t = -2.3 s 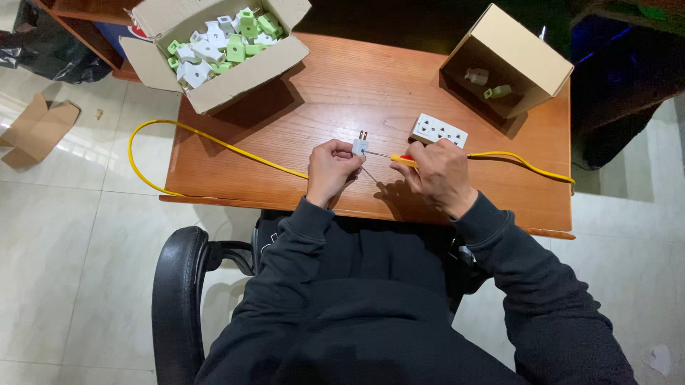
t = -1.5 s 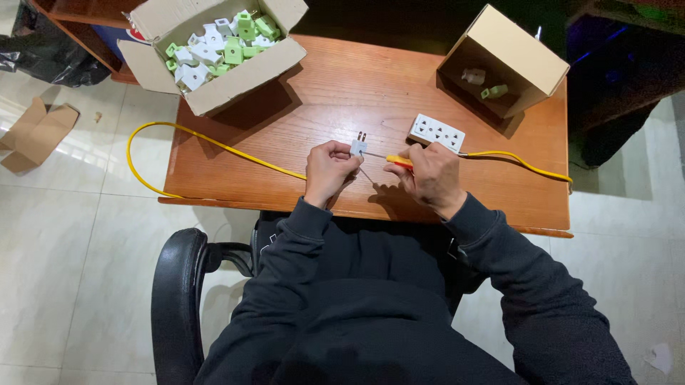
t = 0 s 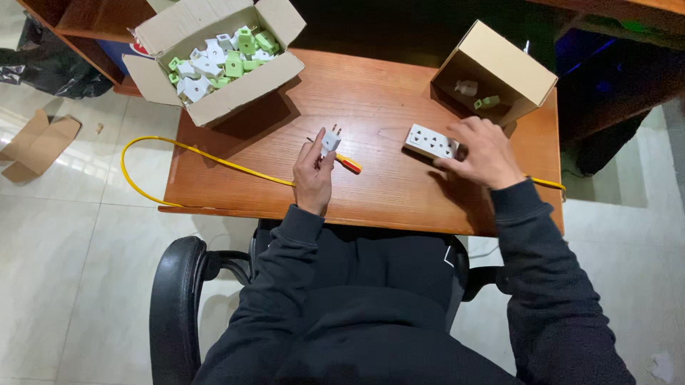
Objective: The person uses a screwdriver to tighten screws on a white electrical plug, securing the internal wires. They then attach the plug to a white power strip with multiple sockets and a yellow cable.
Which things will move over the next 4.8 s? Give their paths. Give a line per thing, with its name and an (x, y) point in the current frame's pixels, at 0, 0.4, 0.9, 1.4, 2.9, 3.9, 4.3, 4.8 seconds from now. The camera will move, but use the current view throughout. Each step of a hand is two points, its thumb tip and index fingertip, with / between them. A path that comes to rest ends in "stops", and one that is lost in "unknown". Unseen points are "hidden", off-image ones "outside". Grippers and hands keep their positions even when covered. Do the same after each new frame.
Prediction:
white electrical plug: (330, 142) (333, 143) (352, 138) hidden (360, 142) stops
white power strip with yellow cable: (432, 143) (406, 141) (379, 146) stops
left hand: (331, 150)/(322, 129) (326, 151)/(326, 131) (350, 145)/(356, 129) (356, 140)/(361, 133) (358, 169)/(373, 157) (358, 159)/(357, 137) stops
right hand: (435, 161)/(448, 127) (411, 162)/(417, 130) (390, 164)/(395, 132) stops

